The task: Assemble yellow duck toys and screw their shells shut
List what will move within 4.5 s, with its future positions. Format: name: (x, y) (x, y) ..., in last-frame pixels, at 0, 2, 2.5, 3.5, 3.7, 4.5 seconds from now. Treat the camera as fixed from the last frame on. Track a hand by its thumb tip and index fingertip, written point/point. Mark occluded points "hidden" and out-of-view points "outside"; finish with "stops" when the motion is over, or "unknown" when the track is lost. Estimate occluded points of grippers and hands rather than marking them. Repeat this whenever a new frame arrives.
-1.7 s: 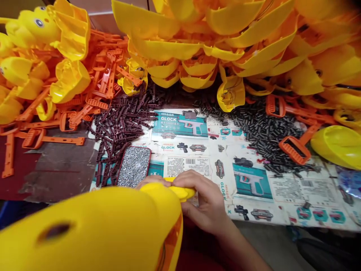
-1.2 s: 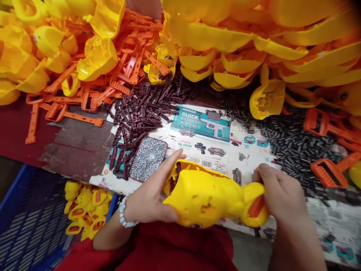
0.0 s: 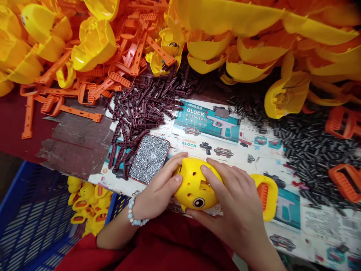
yellow duck toy with handle: (210, 187) (207, 191) (216, 198) (207, 194) (208, 192) (219, 195)
left hand: (181, 175)/(191, 159) (188, 183)/(192, 157) (186, 203)/(198, 170) (178, 201)/(187, 161) (182, 211)/(189, 163) (218, 244)/(201, 165)

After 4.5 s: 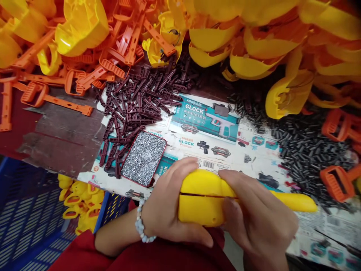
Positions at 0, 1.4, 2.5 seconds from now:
yellow duck toy with handle: (217, 199) (232, 154) (174, 132)
left hand: (215, 250)/(199, 167) (158, 177)/(181, 147) (143, 170)/(169, 151)

